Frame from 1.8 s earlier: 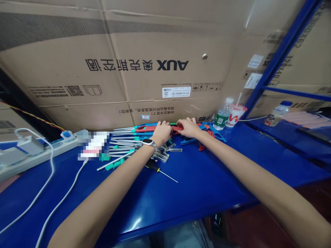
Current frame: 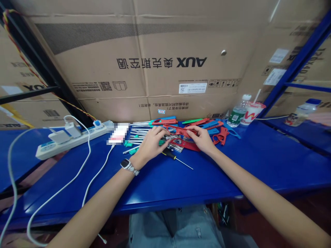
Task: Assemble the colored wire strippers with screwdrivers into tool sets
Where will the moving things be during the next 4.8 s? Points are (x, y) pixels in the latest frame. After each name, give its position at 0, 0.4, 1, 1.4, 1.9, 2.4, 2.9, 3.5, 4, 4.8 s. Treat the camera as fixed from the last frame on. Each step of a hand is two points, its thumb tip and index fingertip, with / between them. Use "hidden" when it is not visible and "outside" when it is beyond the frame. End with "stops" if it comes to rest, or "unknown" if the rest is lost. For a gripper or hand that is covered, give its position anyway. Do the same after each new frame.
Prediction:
red plastic casing half with trigger loop: (177, 131) (160, 141) (150, 149) (153, 151) (151, 155) stops
thin dark metal tube with white wires: hidden hidden hidden hidden (157, 135) (154, 135) (154, 133) (151, 126) stops
left hand: (171, 139)/(170, 136) (159, 146)/(160, 137) (151, 153)/(151, 147) (155, 155)/(153, 149) (152, 136)/(152, 137) (152, 137)/(155, 136) (154, 135)/(156, 132) (154, 130)/(156, 127) (149, 129)/(151, 126) (150, 128)/(153, 126)
right hand: (187, 131)/(184, 131) (168, 137)/(166, 138) (163, 139)/(164, 139) (163, 136)/(164, 137) (165, 136)/(165, 136) (161, 140)/(158, 135) (163, 133)/(160, 132) (169, 134)/(167, 135) (169, 130)/(165, 128) (172, 127)/(166, 125)

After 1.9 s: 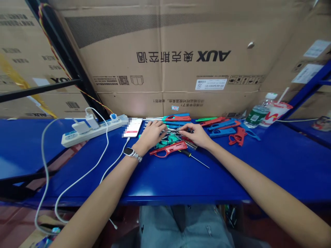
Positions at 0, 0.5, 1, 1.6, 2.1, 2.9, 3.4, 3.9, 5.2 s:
thin dark metal tube with white wires: (172, 130) (169, 130) (169, 128) (167, 120) stops
left hand: (166, 131)/(166, 132) (167, 132)/(170, 131) (169, 130)/(171, 127) (170, 125)/(172, 122) (165, 124)/(167, 121) (167, 123)/(169, 121) (165, 126)/(167, 123) (164, 123)/(166, 120) (165, 122)/(167, 119)
right hand: (180, 132)/(179, 132) (176, 136)/(174, 130) (178, 128)/(175, 128) (183, 130)/(181, 131) (184, 126)/(180, 124) (187, 123)/(181, 121) (191, 133)/(186, 122) (187, 128)/(182, 122) (180, 120)/(180, 122)

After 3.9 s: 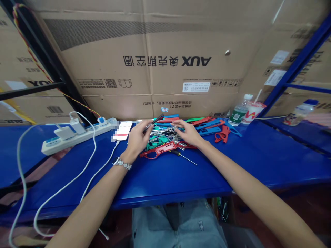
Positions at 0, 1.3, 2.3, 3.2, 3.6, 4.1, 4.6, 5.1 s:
thin dark metal tube with white wires: (155, 121) (156, 120) (158, 120) (156, 117) (165, 106) (163, 118) (162, 119) (159, 117)
left hand: (153, 125)/(155, 122) (154, 124)/(156, 121) (156, 125)/(158, 123) (155, 122)/(157, 120) (164, 110)/(165, 108) (161, 122)/(162, 120) (160, 122)/(161, 120) (159, 121)/(159, 119)
right hand: (175, 129)/(171, 123) (169, 121)/(169, 123) (173, 132)/(173, 131) (174, 129)/(174, 125) (169, 131)/(171, 128) (169, 124)/(173, 130) (174, 122)/(173, 124) (177, 126)/(174, 116)

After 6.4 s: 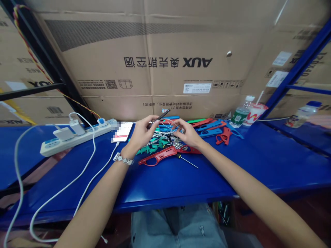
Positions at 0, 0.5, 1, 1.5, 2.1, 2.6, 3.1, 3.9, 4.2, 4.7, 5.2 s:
thin dark metal tube with white wires: (160, 117) (162, 127) (161, 129) (163, 130) (165, 131) (162, 131) (162, 131) (160, 133) stops
left hand: (160, 122)/(161, 120) (164, 128)/(166, 126) (164, 130)/(166, 129) (165, 131)/(167, 130) (165, 133)/(169, 131) (161, 133)/(164, 131) (161, 132)/(167, 128) (160, 135)/(165, 133) (159, 135)/(164, 132) (160, 133)/(164, 131) (159, 134)/(166, 129)
right hand: (174, 133)/(173, 127) (174, 121)/(176, 128) (174, 128)/(174, 129) (173, 130)/(175, 131) (178, 131)/(173, 129) (176, 131)/(175, 132) (177, 137)/(174, 128) (178, 132)/(178, 132) (178, 132)/(178, 132) (177, 132)/(176, 134) (181, 132)/(180, 132)

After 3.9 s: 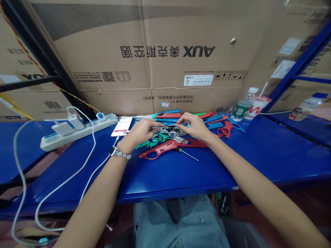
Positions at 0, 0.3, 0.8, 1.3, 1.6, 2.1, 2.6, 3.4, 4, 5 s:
thin dark metal tube with white wires: (160, 127) (159, 127) (159, 126) (159, 126) (159, 126) (157, 128) (156, 128) (127, 130) (127, 131) (157, 129)
right hand: (178, 125)/(178, 126) (178, 126)/(178, 126) (178, 125)/(176, 127) (181, 126)/(180, 126) (178, 126)/(180, 127) (182, 126)/(180, 125) (184, 127)/(178, 123) (172, 127)/(172, 128) (174, 126)/(173, 124) (173, 130)/(171, 124)

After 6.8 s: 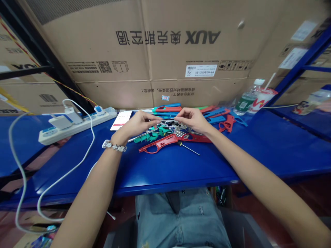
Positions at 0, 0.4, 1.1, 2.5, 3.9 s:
left hand: (161, 122)/(163, 123) (164, 124)/(164, 124) (163, 121)/(155, 128) (162, 122)/(161, 123) (162, 124)/(162, 120)
right hand: (174, 119)/(178, 119) (174, 119)/(175, 120) (175, 120)/(172, 122) (174, 120)/(177, 123) unknown

